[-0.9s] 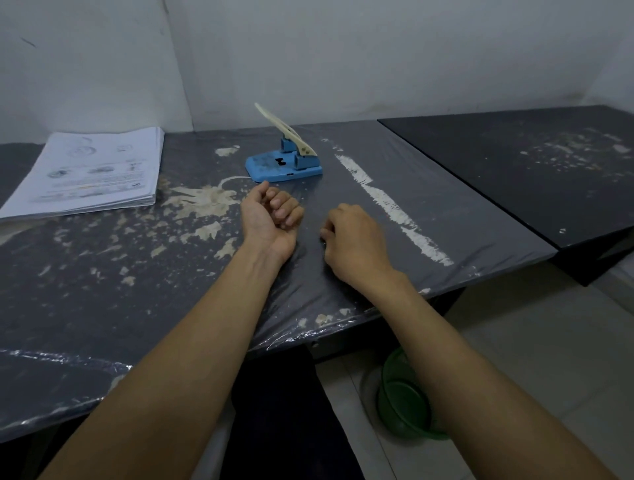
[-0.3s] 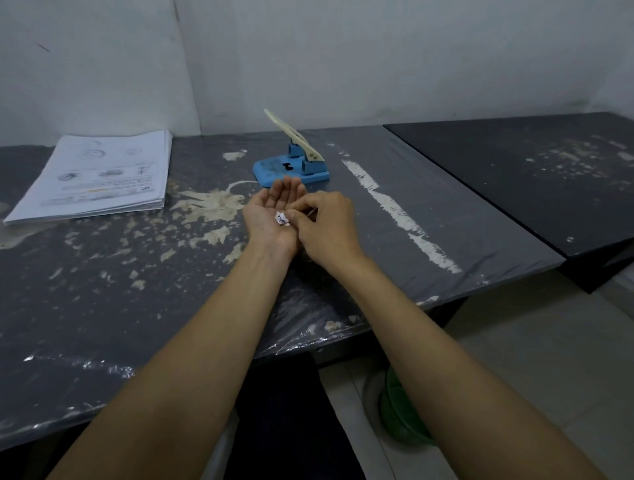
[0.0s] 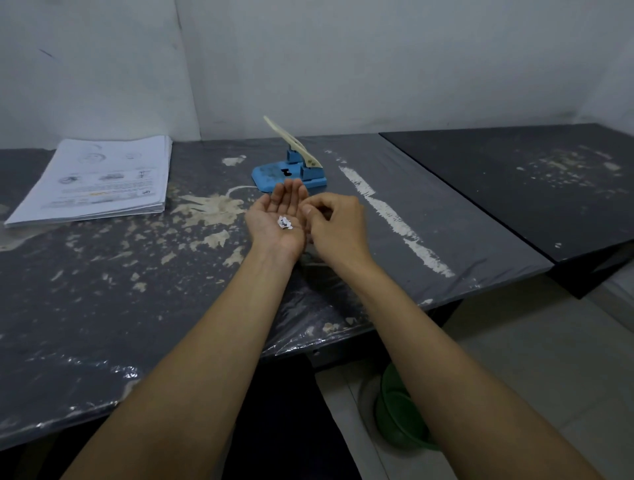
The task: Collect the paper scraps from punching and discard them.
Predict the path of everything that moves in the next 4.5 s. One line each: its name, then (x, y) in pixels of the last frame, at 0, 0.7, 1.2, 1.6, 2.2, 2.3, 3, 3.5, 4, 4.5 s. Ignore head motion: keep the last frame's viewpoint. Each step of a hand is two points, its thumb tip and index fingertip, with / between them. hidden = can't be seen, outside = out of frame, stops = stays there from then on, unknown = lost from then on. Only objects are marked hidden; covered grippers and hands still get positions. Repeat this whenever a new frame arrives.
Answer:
small white paper scraps: (285, 224) (446, 234) outside (593, 403) (488, 383) (475, 380) (452, 369) (468, 377) (468, 377) hidden
left hand: (273, 195)/(288, 183) (411, 192)/(415, 198) (554, 286)/(564, 303) (514, 360)/(520, 373) (448, 378)/(459, 381) (437, 375)/(453, 378) (417, 361)/(435, 370) (413, 356)/(430, 369) (412, 347)/(431, 365) (420, 343)/(438, 361)
right hand: (306, 208)/(298, 210) (456, 211)/(428, 213) (584, 316)/(572, 316) (527, 384)/(532, 387) (464, 398)/(462, 389) (461, 397)/(455, 384) (446, 387)/(438, 378) (442, 378)/(432, 372) (446, 382)/(431, 376) (459, 377)/(434, 369)

